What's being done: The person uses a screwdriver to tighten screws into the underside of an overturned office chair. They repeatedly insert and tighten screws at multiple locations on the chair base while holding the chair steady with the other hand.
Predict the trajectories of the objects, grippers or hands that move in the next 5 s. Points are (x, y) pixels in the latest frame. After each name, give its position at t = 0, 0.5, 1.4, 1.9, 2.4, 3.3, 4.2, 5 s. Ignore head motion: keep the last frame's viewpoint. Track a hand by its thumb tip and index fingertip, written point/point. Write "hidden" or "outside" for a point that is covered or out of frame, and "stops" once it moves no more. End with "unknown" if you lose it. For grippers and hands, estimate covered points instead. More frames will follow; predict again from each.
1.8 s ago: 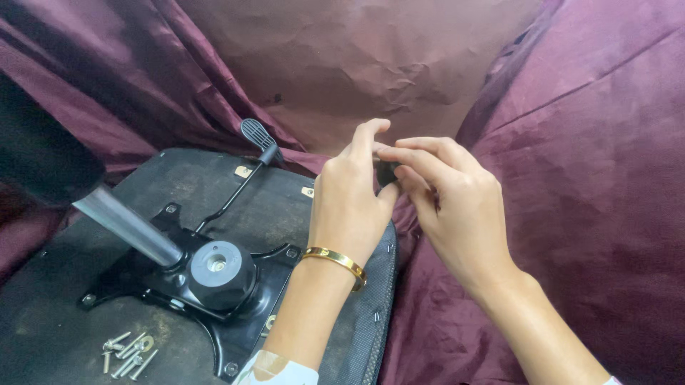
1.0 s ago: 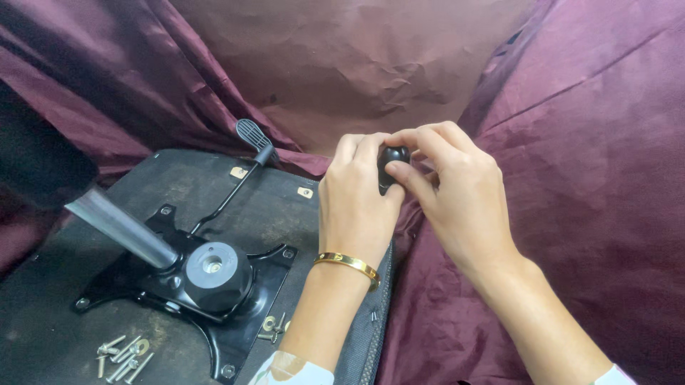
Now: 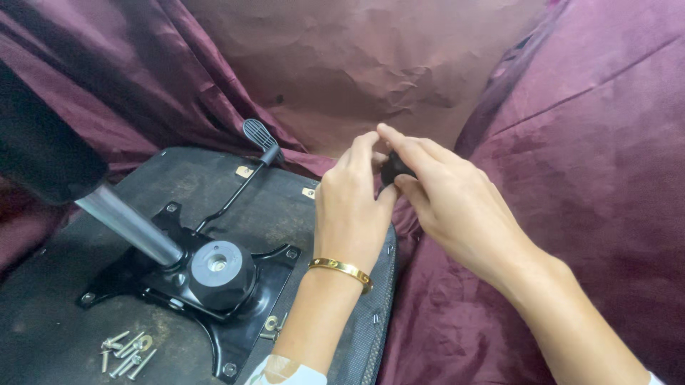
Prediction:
black-handled screwdriver: (393, 169) (406, 172) (394, 169) (397, 168) (407, 171) (404, 168) (395, 167) (401, 166)
left hand: (397, 182)/(379, 139) (387, 226)/(365, 188) (393, 247)/(370, 208) stops
right hand: (393, 182)/(381, 129) (406, 156)/(432, 134) (392, 159)/(409, 128) (402, 143)/(411, 106) (403, 132)/(437, 137) (406, 172)/(412, 130) (400, 169)/(396, 107) (405, 165)/(407, 121)

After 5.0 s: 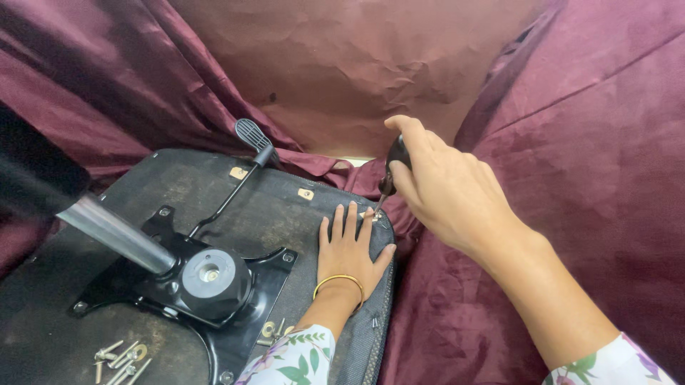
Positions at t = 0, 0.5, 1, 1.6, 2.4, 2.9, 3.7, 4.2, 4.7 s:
black-handled screwdriver: (394, 167) (406, 172) (403, 173) (413, 167) (412, 175) (405, 169) (409, 175) (393, 177) (386, 175)
left hand: (390, 246)/(368, 207) (391, 246)/(367, 207) (390, 245)/(366, 206) (390, 245)/(368, 206) (390, 245)/(367, 206) (391, 244)/(367, 206) (414, 180)/(403, 152) (403, 191)/(390, 148) (392, 182)/(380, 135)
right hand: (397, 166)/(398, 121) (407, 154)/(420, 120) (404, 141)/(414, 133) (413, 146)/(430, 133) (412, 149)/(452, 140) (396, 153)/(446, 145) (397, 170)/(442, 166) (389, 176)/(403, 149) (381, 181)/(392, 150)

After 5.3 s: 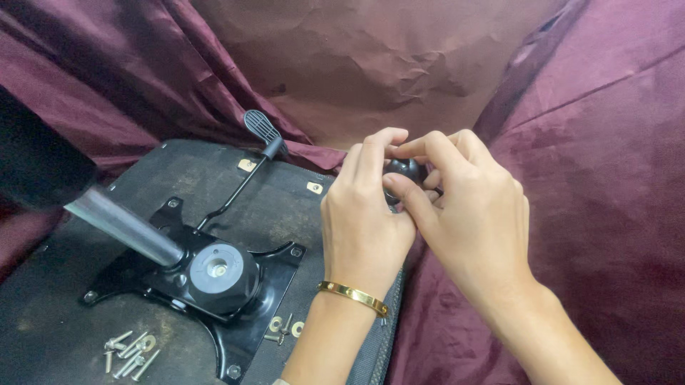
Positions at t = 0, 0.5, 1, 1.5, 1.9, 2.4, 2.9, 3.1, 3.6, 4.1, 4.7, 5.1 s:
left hand: (412, 185)/(395, 136) (411, 187)/(390, 127) (409, 189)/(391, 127) (408, 192)/(392, 142) (412, 193)/(394, 142) (421, 200)/(406, 136) (407, 197)/(404, 121) (408, 196)/(395, 129) (404, 190)/(399, 123) (401, 187)/(414, 120) (409, 195)/(398, 134) (401, 191)/(400, 130)
right hand: (391, 181)/(409, 152) (406, 183)/(398, 152) (402, 185)/(401, 153) (394, 187)/(421, 156) (398, 182)/(424, 160) (412, 183)/(420, 155) (408, 191)/(401, 154) (405, 181)/(424, 155) (421, 182)/(406, 152) (401, 178)/(415, 147) (396, 196)/(399, 157) (403, 186)/(412, 152)

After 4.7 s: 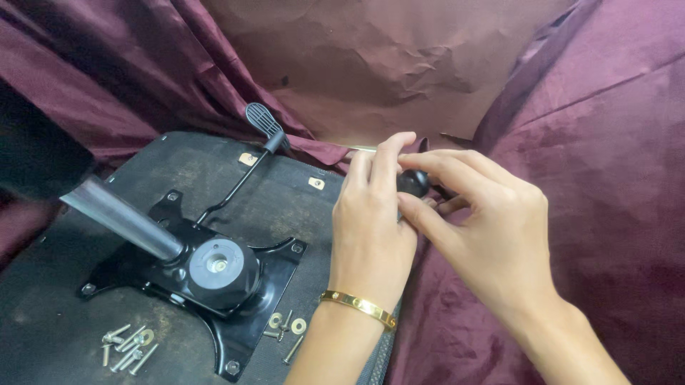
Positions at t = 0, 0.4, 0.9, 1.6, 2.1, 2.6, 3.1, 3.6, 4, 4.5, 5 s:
left hand: (417, 196)/(408, 132) (409, 192)/(410, 129) (411, 193)/(405, 152) (414, 193)/(401, 149) (412, 196)/(403, 154) (406, 192)/(401, 143) (413, 198)/(407, 160) (404, 201)/(401, 148) (412, 196)/(401, 134) (408, 195)/(399, 153) (407, 192)/(405, 159)
right hand: (404, 198)/(408, 157) (411, 187)/(421, 151) (418, 183)/(409, 151) (408, 185)/(415, 149) (418, 186)/(410, 150) (407, 192)/(412, 151) (395, 190)/(417, 162) (399, 184)/(430, 157) (412, 185)/(409, 154) (411, 190)/(407, 148) (399, 186)/(426, 158)

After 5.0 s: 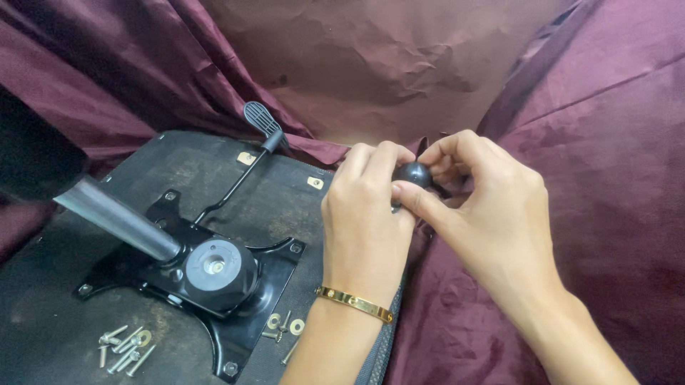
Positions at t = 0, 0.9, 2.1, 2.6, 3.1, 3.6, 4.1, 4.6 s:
black-handled screwdriver: (410, 178) (405, 170) (419, 165) (413, 165) (403, 170) (406, 169) (419, 176) (411, 172)
left hand: (407, 190)/(405, 157) (403, 181)/(400, 142) (434, 172)/(422, 119) (419, 174)/(405, 110) (413, 184)/(393, 125) (404, 187)/(402, 132) (409, 195)/(413, 153) (406, 192)/(406, 137)
right hand: (399, 185)/(427, 157) (412, 179)/(408, 133) (435, 151)/(442, 137) (419, 167)/(432, 134) (417, 174)/(408, 141) (417, 181)/(419, 136) (403, 179)/(423, 146) (401, 175)/(421, 146)

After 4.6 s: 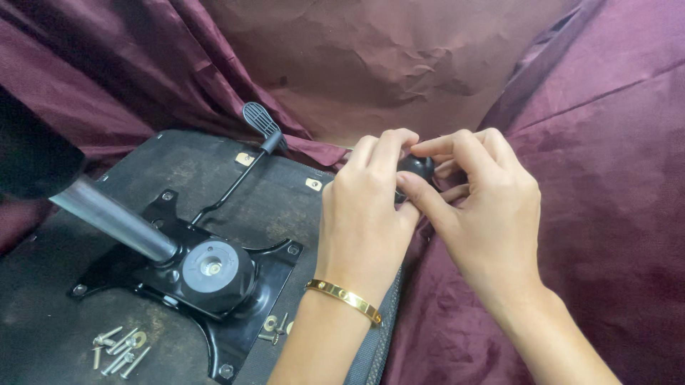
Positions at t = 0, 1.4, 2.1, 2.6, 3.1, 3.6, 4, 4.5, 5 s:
left hand: (408, 191)/(409, 137) (412, 183)/(418, 123) (413, 188)/(408, 156) (406, 186)/(414, 146) (404, 181)/(409, 126) (416, 184)/(417, 125) (418, 182)/(422, 108) (403, 174)/(417, 113) (425, 181)/(426, 109)
right hand: (403, 174)/(423, 146) (403, 186)/(423, 148) (415, 187)/(415, 141) (408, 176)/(434, 149) (409, 169)/(439, 150) (412, 170)/(426, 140) (432, 173)/(417, 141) (412, 173)/(419, 134) (420, 154)/(427, 137)

